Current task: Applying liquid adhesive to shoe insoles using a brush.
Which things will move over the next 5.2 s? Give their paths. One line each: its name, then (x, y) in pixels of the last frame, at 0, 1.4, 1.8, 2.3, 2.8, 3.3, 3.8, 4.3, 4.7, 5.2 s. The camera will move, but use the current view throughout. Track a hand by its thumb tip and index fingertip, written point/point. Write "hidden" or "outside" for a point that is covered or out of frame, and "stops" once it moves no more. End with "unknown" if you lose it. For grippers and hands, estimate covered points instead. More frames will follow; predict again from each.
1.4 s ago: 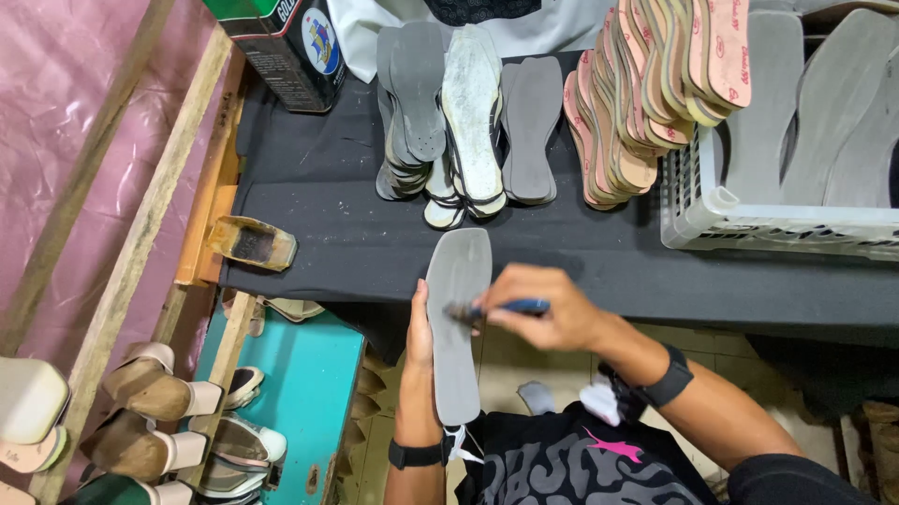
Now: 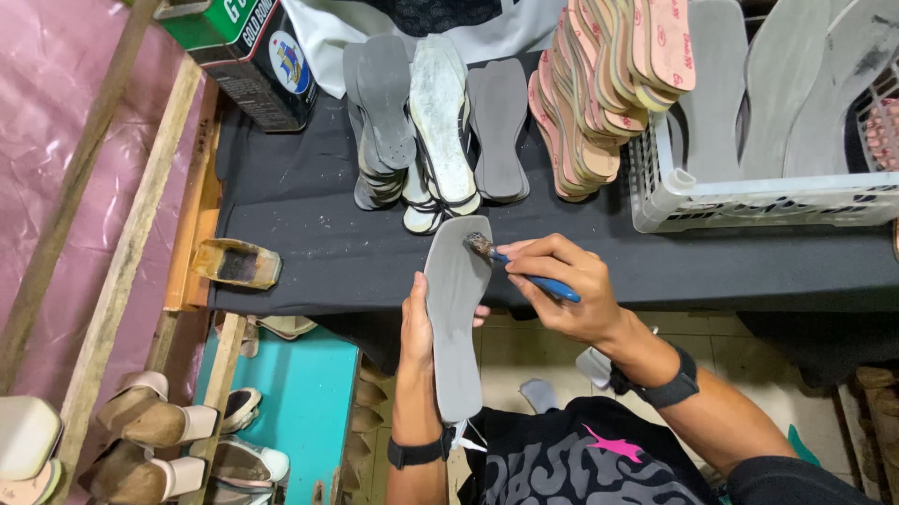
gray foam insole: (455, 314) (396, 287) (367, 294) (329, 304) (319, 317) (323, 320) (323, 322) (317, 320) (322, 310) (310, 310)
blue-handled glue brush: (523, 269) (398, 351) (348, 328) (295, 389) (272, 407) (273, 356) (276, 336) (282, 365) (262, 416) (248, 427)
left hand: (415, 273)/(461, 272) (361, 276)/(403, 266) (336, 280)/(376, 276) (294, 291)/(341, 284) (288, 301)/(332, 295) (299, 306)/(333, 299) (297, 310)/(328, 301) (291, 309)/(326, 300) (296, 304)/(330, 295) (283, 307)/(317, 297)
right hand: (514, 275)/(510, 265) (405, 361)/(383, 354) (344, 332)/(339, 330) (293, 398)/(288, 392) (275, 423)/(258, 415) (285, 370)/(261, 358) (276, 343)/(266, 339) (281, 371)/(275, 365) (264, 428)/(249, 424) (251, 438)/(234, 436)

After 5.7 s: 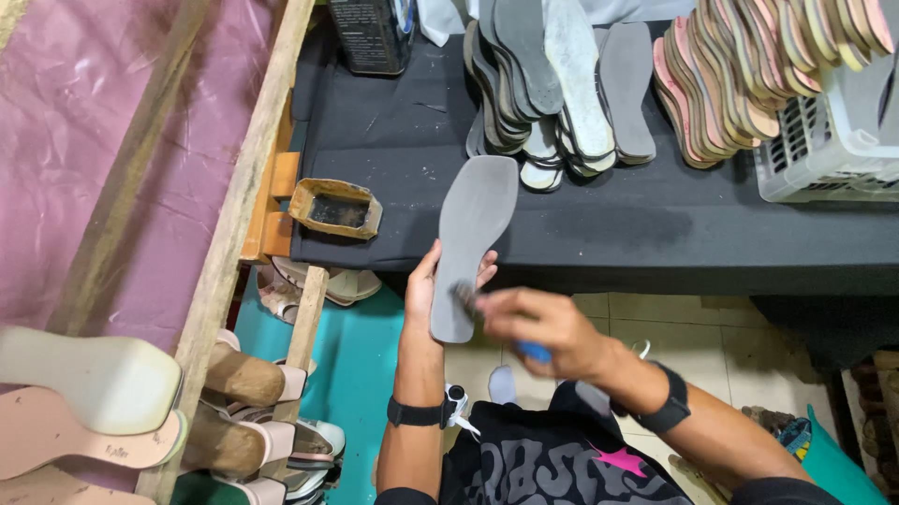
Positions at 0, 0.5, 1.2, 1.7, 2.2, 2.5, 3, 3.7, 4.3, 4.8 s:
gray foam insole: (465, 247) (473, 237) (543, 242) (607, 233) (615, 242) (613, 252) (622, 242) (598, 250) (528, 256) (464, 262)
blue-handled glue brush: (501, 324) (530, 326) (606, 297) (682, 260) (715, 215) (710, 215) (705, 244) (675, 228) (600, 267) (547, 308)
left hand: (438, 241)/(473, 233) (445, 232)/(477, 224) (516, 231)/(538, 219) (586, 226)/(601, 211) (593, 236)/(604, 225) (595, 245)/(604, 235) (600, 229)/(614, 225) (550, 243)/(590, 235) (498, 255)/(529, 243) (429, 266)/(463, 251)
right hand: (503, 336)/(490, 327) (525, 333)/(525, 325) (612, 299)/(609, 293) (692, 266)/(698, 255) (727, 212)/(733, 205) (721, 207)/(727, 196) (722, 245)/(723, 239) (687, 225)/(690, 218) (608, 276)/(605, 267) (551, 314)/(547, 312)

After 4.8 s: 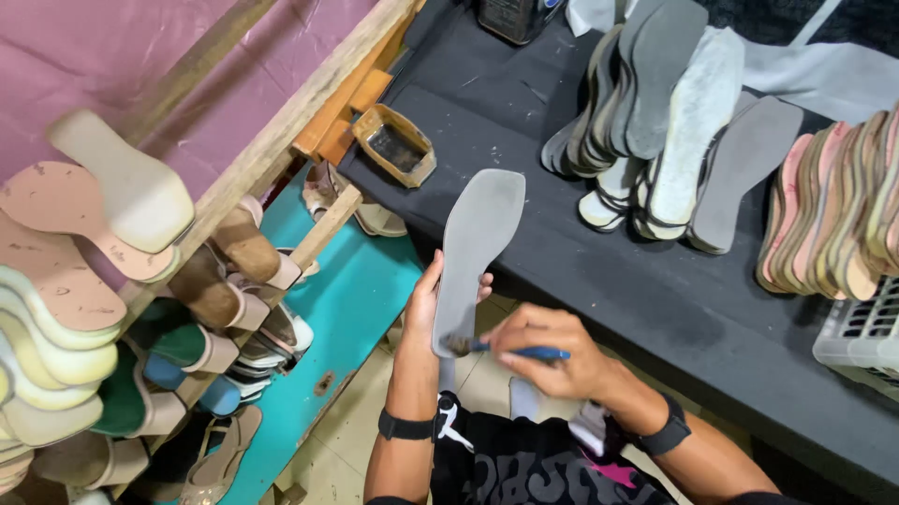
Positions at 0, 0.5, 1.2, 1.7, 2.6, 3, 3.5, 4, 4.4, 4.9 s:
gray foam insole: (468, 262) (432, 237) (404, 221) (384, 228) (357, 248) (366, 252) (526, 302) (780, 432) outside outside
blue-handled glue brush: (507, 349) (429, 332) (391, 301) (401, 281) (410, 160) (401, 160) stops
left hand: (433, 249)/(473, 252) (390, 220)/(428, 220) (350, 204)/(387, 208) (327, 213)/(362, 216) (304, 231)/(334, 225) (315, 234)/(348, 231) (518, 276)/(545, 291) (847, 426)/(860, 454) outside outside
right hand: (502, 358)/(498, 355) (420, 343)/(412, 338) (373, 307)/(369, 299) (386, 275)/(385, 274) (403, 190)/(381, 159) (415, 234)/(399, 185) (612, 330)/(633, 306) outside outside outside

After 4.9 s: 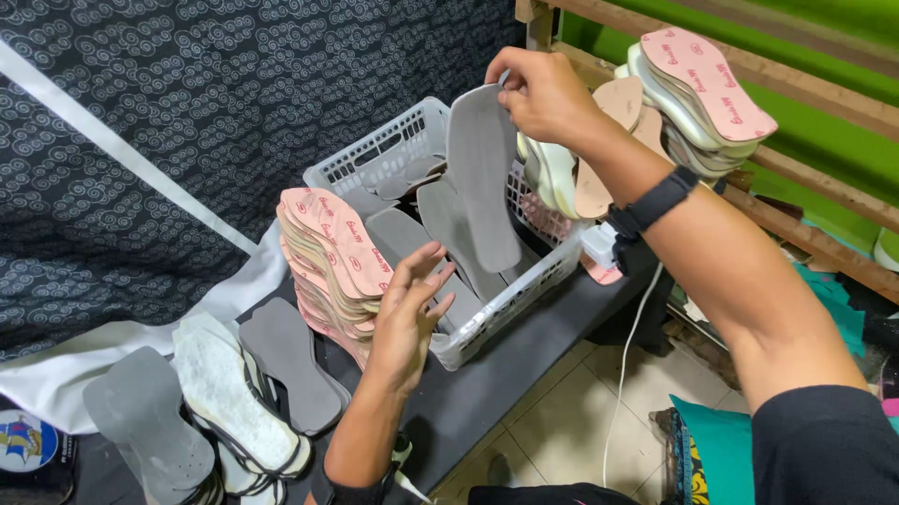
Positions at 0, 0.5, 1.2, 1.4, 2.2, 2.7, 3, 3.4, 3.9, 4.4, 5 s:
gray foam insole: (482, 180) (493, 211) (488, 203) stops
gray foam insole: (294, 365) (294, 365) (294, 365) (294, 365) (294, 365) (279, 359) (239, 387) outside outside outside outside
left hand: (433, 280)/(435, 248) (402, 286)/(415, 263) (300, 463)/(315, 434) outside outside outside outside outside outside outside outside
right hand: (501, 95)/(494, 84) (492, 146)/(474, 136) (497, 304)/(472, 281) (488, 373)/(469, 359) (262, 399)/(267, 385) (297, 404)/(311, 374) (252, 433)/(271, 394) outside outside outside outside

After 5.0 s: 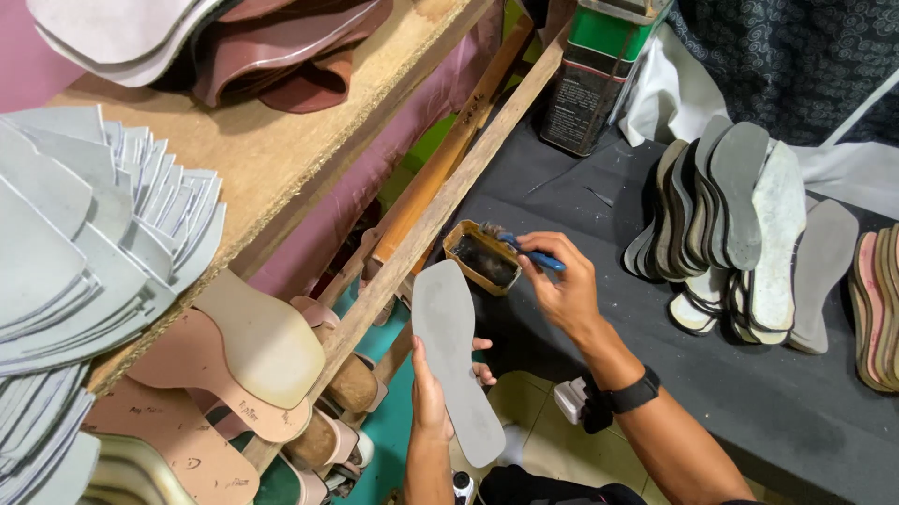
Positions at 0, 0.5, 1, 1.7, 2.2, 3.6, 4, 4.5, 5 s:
blue-handled glue brush: (525, 250) (503, 268) (530, 261) (595, 263) (651, 328) outside outside outside outside
gray foam insole: (452, 362) (446, 365) (454, 361) (485, 358) (560, 366) (805, 484) outside outside outside
left hand: (411, 337)/(467, 326) (405, 339)/(461, 329) (413, 337)/(469, 324) (447, 328)/(502, 315) (535, 326)/(584, 339) (828, 437)/(843, 469) (872, 476)/outside (850, 473)/outside (847, 469)/(867, 503)
right hand: (522, 258)/(527, 244) (501, 275)/(500, 260) (527, 266)/(530, 258) (597, 266)/(601, 256) (665, 358)/(661, 340) outside outside outside outside

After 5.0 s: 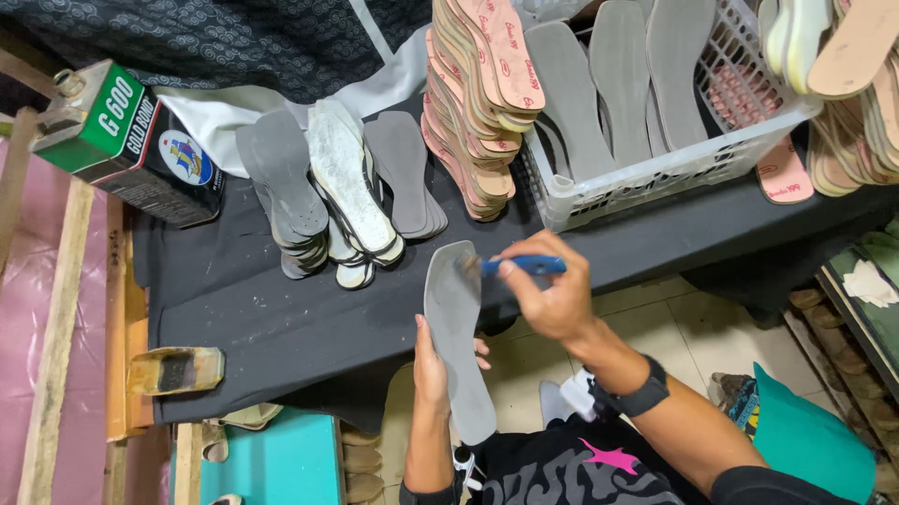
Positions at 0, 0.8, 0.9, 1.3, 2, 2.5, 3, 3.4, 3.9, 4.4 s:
blue-handled glue brush: (513, 265) (474, 294) (466, 336) (487, 289) (486, 312) (481, 301) (493, 300) (482, 331) (459, 379) (433, 355)
gray foam insole: (457, 341) (458, 337) (450, 339) (456, 341) (446, 344) (444, 345) (432, 343) (428, 342) (423, 349) (419, 354)
left hand: (415, 319)/(467, 318) (389, 327)/(463, 309) (376, 331)/(448, 304) (382, 333)/(461, 313) (405, 316)/(460, 320) (406, 314)/(457, 319) (392, 316)/(444, 314) (384, 318)/(433, 310) (379, 324)/(426, 309) (371, 334)/(422, 318)
right hand: (505, 264)/(504, 258) (482, 314)/(468, 300) (472, 360)/(458, 347) (487, 307)/(478, 294) (504, 335)/(480, 320) (504, 332)/(474, 309) (493, 315)/(484, 305) (481, 342)/(473, 336) (464, 389)/(460, 383) (436, 376)/(424, 363)

